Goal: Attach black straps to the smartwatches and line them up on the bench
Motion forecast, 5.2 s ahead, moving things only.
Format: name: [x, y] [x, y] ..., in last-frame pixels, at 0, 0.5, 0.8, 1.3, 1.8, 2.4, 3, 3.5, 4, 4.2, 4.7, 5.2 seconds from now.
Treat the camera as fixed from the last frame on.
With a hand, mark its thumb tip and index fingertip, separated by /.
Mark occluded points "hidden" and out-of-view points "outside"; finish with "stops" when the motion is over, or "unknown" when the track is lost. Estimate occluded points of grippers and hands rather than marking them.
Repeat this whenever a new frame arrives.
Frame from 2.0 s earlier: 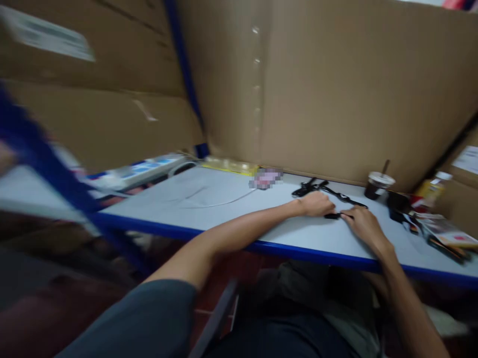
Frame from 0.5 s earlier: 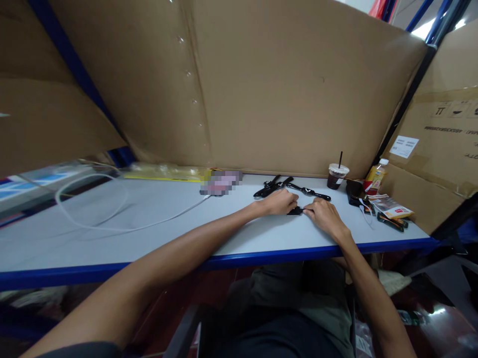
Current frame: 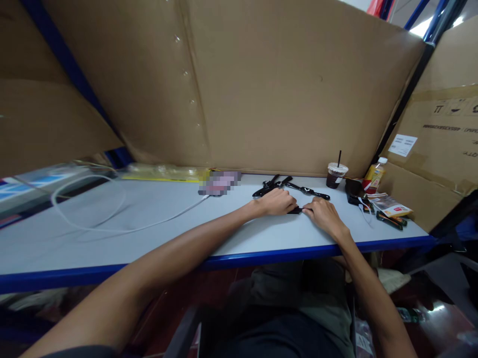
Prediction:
left hand: [295, 205]/[287, 210] [296, 204]/[297, 202] [295, 203]/[296, 204] [296, 205]/[290, 206] [296, 205]/[294, 204] [295, 205]/[295, 206] [295, 202]/[288, 205] [294, 203]/[295, 202] [298, 203]/[295, 203] [297, 204]/[301, 197] [299, 204]/[295, 203] [297, 202]/[300, 203]

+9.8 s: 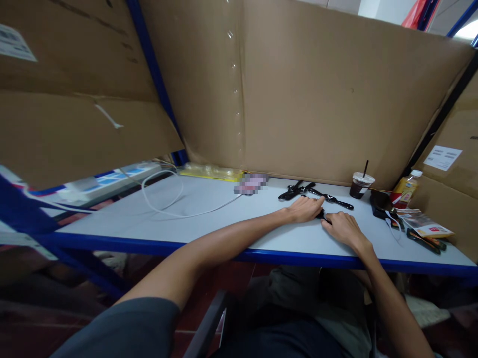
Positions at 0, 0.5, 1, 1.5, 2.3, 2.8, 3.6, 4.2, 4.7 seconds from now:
black smartwatch with strap: [320, 214] [320, 213] [320, 214] [322, 213] [320, 213] [317, 210] [324, 212] [325, 211] [333, 206]
left hand: [320, 209]/[319, 207] [312, 211]/[319, 210] [319, 209]/[319, 207] [314, 210]/[322, 209] [310, 199]/[307, 202] [308, 206]/[299, 207] [305, 207]/[294, 207] [314, 203]/[306, 207] [311, 207]/[302, 207]
right hand: [325, 220]/[328, 224] [325, 220]/[328, 224] [324, 220]/[328, 224] [325, 220]/[328, 224] [324, 218]/[330, 221] [343, 198]/[346, 204] [334, 209]/[342, 208] [334, 209]/[345, 207] [330, 208]/[340, 208]

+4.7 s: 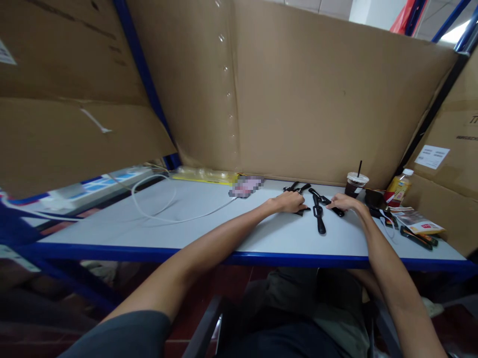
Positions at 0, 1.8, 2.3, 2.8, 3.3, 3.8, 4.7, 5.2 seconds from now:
black smartwatch with strap: [326, 201] [331, 187] [320, 197] [318, 199] [308, 202] [306, 200] stops
left hand: [307, 208]/[298, 208] [303, 204]/[310, 202] [298, 213]/[304, 211] [286, 199]/[290, 202] [273, 186]/[283, 183] [302, 200]/[299, 199] [299, 200]/[299, 198] [300, 202]/[297, 203]
right hand: [326, 209]/[335, 208] [331, 194]/[337, 200] [323, 201]/[334, 207] [325, 205]/[334, 209] [314, 208]/[318, 209] [310, 205]/[312, 206] [306, 206]/[311, 208] [306, 206]/[312, 209]

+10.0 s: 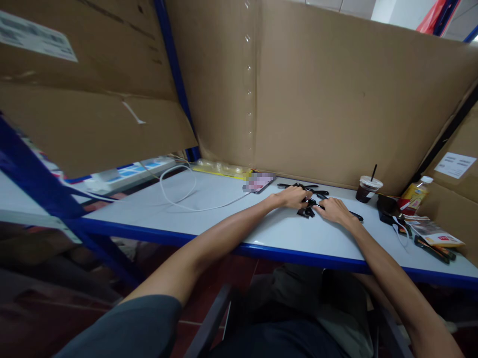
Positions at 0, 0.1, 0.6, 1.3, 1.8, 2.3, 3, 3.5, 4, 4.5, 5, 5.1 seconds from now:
black smartwatch with strap: [311, 202] [311, 202] [312, 202] [312, 202] [314, 200] [321, 192] [340, 198] stops
right hand: [315, 206]/[321, 211] [315, 207]/[321, 211] [315, 206]/[321, 210] [315, 206]/[321, 211] [317, 206]/[321, 206] [328, 195]/[331, 194] [348, 202]/[349, 204] stops

